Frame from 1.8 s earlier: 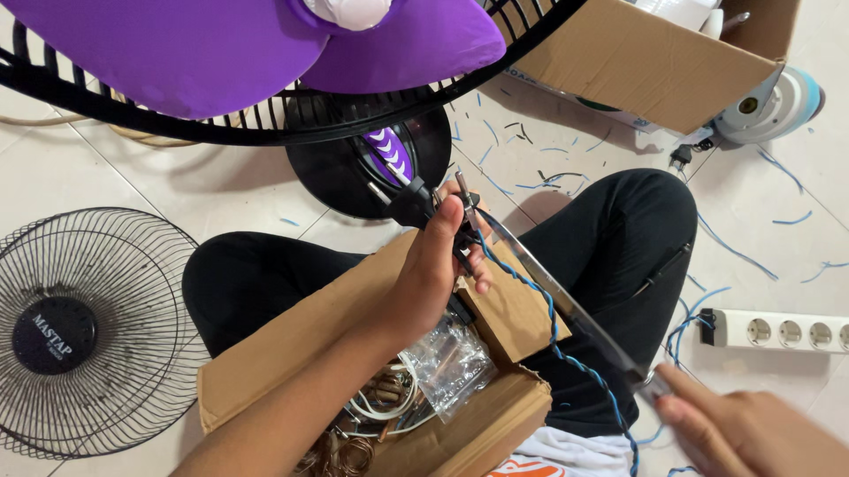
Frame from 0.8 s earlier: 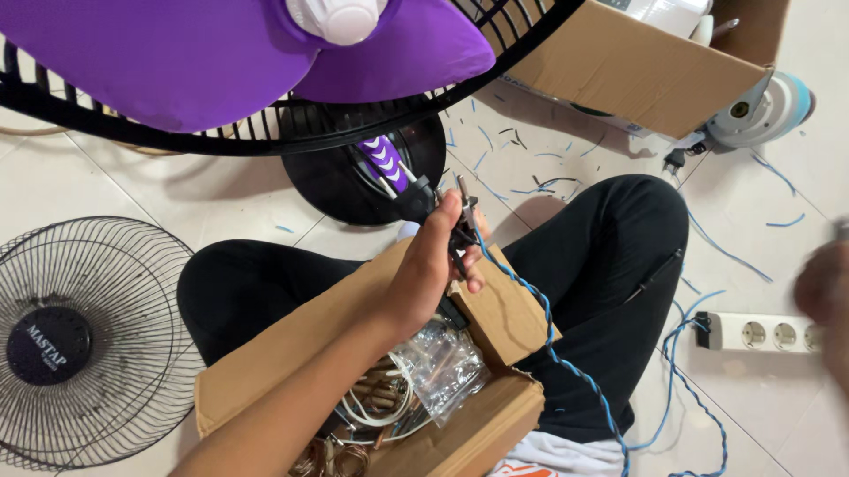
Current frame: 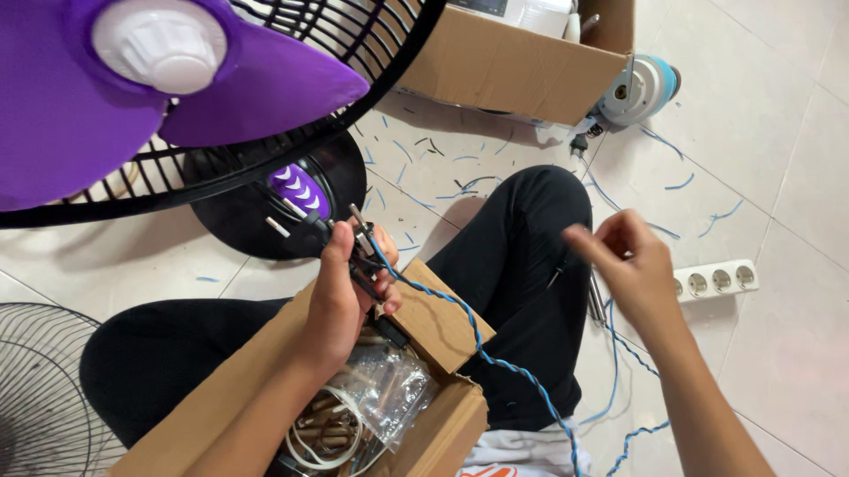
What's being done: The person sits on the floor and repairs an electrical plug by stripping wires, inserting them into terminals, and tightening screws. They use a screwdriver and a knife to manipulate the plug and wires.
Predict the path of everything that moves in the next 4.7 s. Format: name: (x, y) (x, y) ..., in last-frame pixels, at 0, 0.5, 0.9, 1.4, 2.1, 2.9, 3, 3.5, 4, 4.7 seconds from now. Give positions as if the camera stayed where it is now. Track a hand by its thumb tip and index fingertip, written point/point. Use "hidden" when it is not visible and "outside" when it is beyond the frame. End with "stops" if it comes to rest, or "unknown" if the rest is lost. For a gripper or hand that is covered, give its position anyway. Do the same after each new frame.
black-handled screwdriver: (565, 261) (562, 250) (450, 264) (442, 257) (406, 251) (427, 239) (439, 240) (413, 255) (402, 265) (389, 253)
twisted blue and black wire: (480, 351) (477, 355) (474, 359) (467, 362) (464, 365) (457, 365) stops
left hand: (341, 219)/(373, 263) (342, 226)/(378, 250) (343, 224)/(385, 250) (341, 227)/(382, 255) (336, 228)/(388, 264) (339, 228)/(383, 253) (339, 231)/(383, 252) (344, 230)/(388, 265) (343, 228)/(388, 266) (339, 231)/(381, 267)
right hand: (582, 231)/(600, 248) (575, 213)/(580, 220) (477, 266)/(487, 246) (470, 256)/(478, 240) (438, 240)/(436, 222) (461, 232)/(460, 216) (470, 232)/(469, 216) (444, 249)/(447, 234) (424, 254)/(439, 232) (434, 250)/(458, 228)

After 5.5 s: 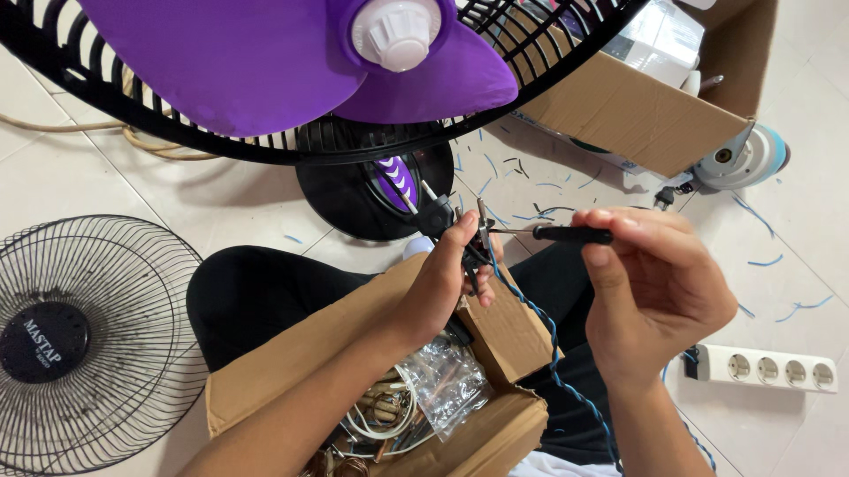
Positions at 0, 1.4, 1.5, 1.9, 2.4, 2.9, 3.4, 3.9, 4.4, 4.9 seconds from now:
black-handled screwdriver: (557, 233) (556, 253) (555, 253) (555, 247) (543, 233) (588, 230) (566, 243) (553, 244) (552, 236) (578, 211)
right hand: (589, 238)/(614, 227) (702, 229)/(642, 278) (696, 228)/(637, 277) (689, 228)/(633, 275) (554, 247)/(552, 235) (584, 224)/(645, 207) (567, 249)/(624, 239) (554, 255)/(601, 235) (564, 256)/(607, 238) (613, 216)/(634, 199)

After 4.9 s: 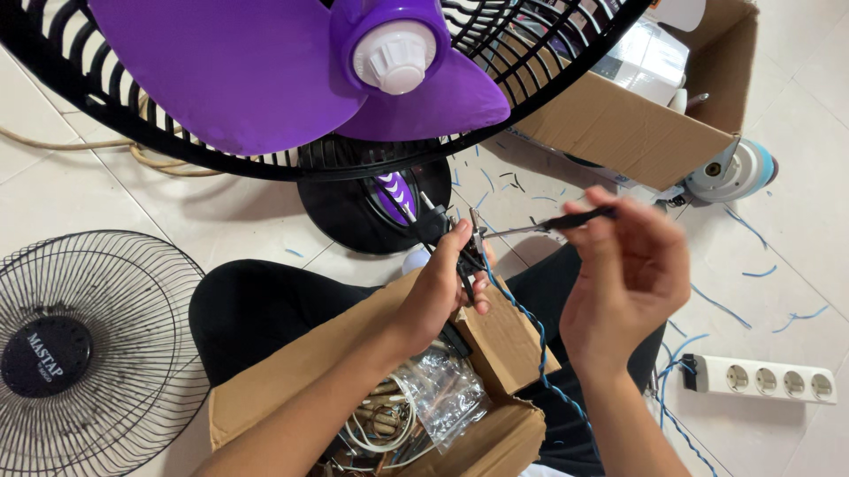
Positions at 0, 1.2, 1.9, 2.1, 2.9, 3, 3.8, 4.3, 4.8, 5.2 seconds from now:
black-handled screwdriver: (566, 221) (499, 299) hidden hidden (533, 321) (534, 320) (538, 316) (538, 308) stops
opened two-pin plug: (472, 249) (477, 258) (468, 253) (468, 258) (461, 265) (451, 257) (462, 256) stops
black molded plug with cord: (430, 227) (437, 225) (432, 227) (431, 233) (406, 239) (396, 235) (406, 235) (415, 237) stops
twisted blue and black wire: (543, 371) (533, 384) (559, 378) (564, 370) (480, 283) (478, 280) (483, 276) stops
left hand: (462, 225)/(486, 262) (482, 229)/(489, 257) (475, 231)/(475, 258) (475, 234)/(475, 257) (430, 236)/(470, 269) (410, 223)/(459, 257) (426, 221)/(470, 262) (441, 227)/(475, 262) (444, 226)/(469, 258) (448, 223)/(466, 257)
right hand: (599, 226)/(618, 210) (494, 249)/(481, 251) (493, 224)/(495, 222) (482, 244)/(489, 237) (481, 308)/(487, 329) (482, 306)/(496, 335) (485, 299)/(500, 328) (486, 293)/(492, 317) (485, 293)/(520, 323) (484, 289)/(510, 321)

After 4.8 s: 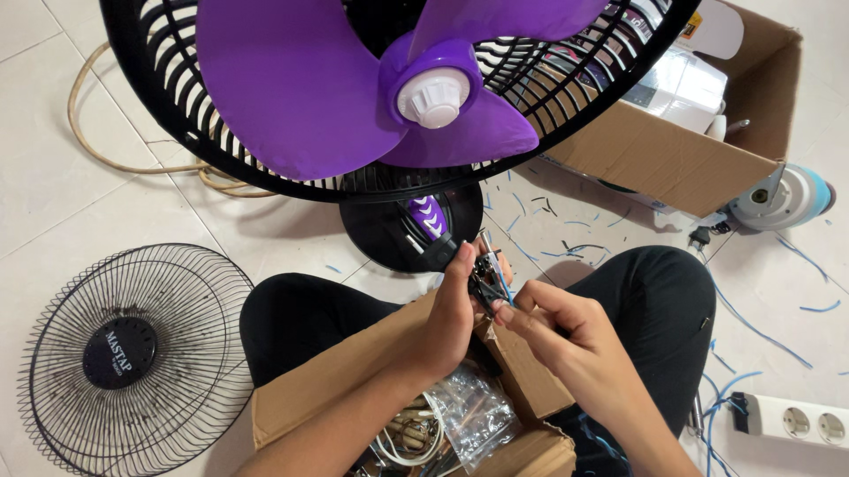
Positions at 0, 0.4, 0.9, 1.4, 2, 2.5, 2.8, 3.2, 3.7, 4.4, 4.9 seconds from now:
black-handled screwdriver: (557, 329) (555, 326) (557, 324) (562, 320) (568, 325) (573, 325) (573, 321) (582, 318) (577, 367) (556, 365) (612, 224)
opened two-pin plug: (487, 274) (487, 273) (491, 278) (496, 263) (503, 275) (510, 271) (514, 266) (519, 262) (524, 269) (516, 266) (505, 267)
black molded plug with cord: (440, 252) (441, 250) (440, 259) (457, 263) (456, 261) (446, 249) (445, 254) (452, 260) (456, 264) (453, 262) (448, 260)
twisted blue and black wire: (508, 293) (507, 292) (505, 286) (511, 287) (519, 289) (525, 287) (528, 282) (533, 278) (617, 384) (597, 382) (588, 399)
left hand: (466, 245)/(491, 276) (470, 242)/(487, 275) (467, 248)/(500, 281) (515, 276)/(515, 298) (463, 254)/(527, 298) (484, 243)/(522, 242) (486, 246)/(521, 230) (519, 267)/(534, 239) (538, 292)/(538, 247) (539, 286)/(533, 245) (527, 285)/(522, 251)
right hand: (505, 311)/(539, 342) (504, 307)/(529, 340) (510, 301)/(516, 326) (518, 293)/(534, 318) (527, 307)/(537, 282) (534, 307)/(550, 275) (535, 300)/(560, 287) (545, 297)/(569, 284) (562, 297)/(558, 292) (550, 290)/(543, 294) (604, 194)/(599, 198)

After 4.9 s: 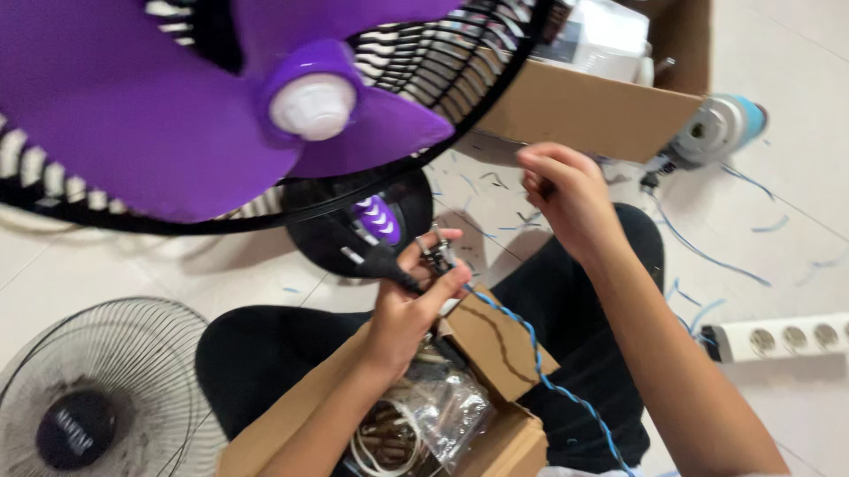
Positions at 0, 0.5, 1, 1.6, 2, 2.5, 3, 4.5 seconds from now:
black-handled screwdriver: (545, 188) hidden hidden (545, 239) (516, 242) (501, 241) (503, 243) hidden
left hand: (464, 272)/(455, 236) (465, 276)/(460, 245) (474, 276)/(471, 243) (471, 287)/(472, 237) (469, 280)/(464, 225) (462, 269)/(465, 231) (465, 274)/(463, 229) (456, 268)/(462, 224)
right hand: (531, 158)/(528, 164) (468, 242)/(469, 236) (462, 242)/(463, 241) (518, 230)/(519, 225) (477, 249)/(476, 244) (464, 243)/(464, 243) (467, 242)/(484, 235) (462, 235)/(457, 239)

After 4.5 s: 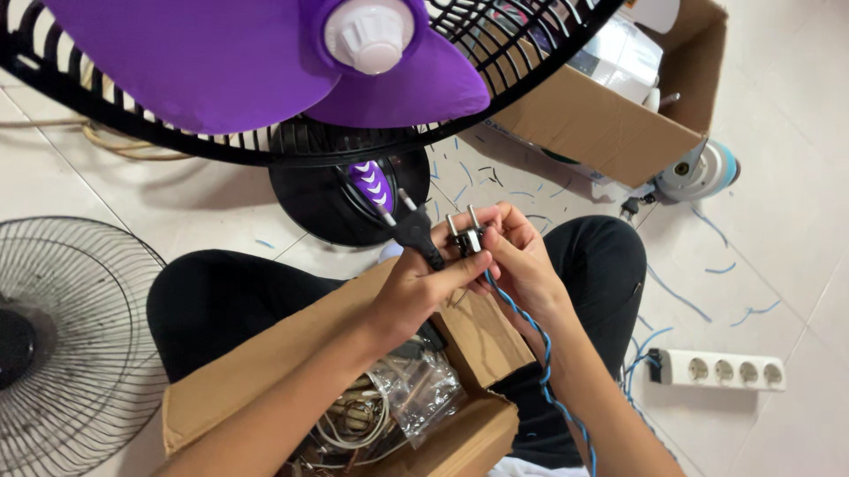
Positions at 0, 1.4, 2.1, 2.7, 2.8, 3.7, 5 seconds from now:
black-handled screwdriver: hidden (515, 239) (585, 224) (568, 229) (568, 229) (563, 229) (535, 227)
twisted blue and black wire: (545, 371) (548, 358) (563, 376) (568, 379) (568, 378) (564, 378) (557, 372)
left hand: (487, 256)/(496, 215) (478, 249)/(497, 226) (492, 258)/(506, 231) stops
right hand: (493, 226)/(484, 230) (549, 214)/(514, 231) (588, 225)/(632, 213) (565, 231)/(607, 207) (565, 231)/(607, 207) (561, 229)/(600, 210) (566, 225)/(574, 210)

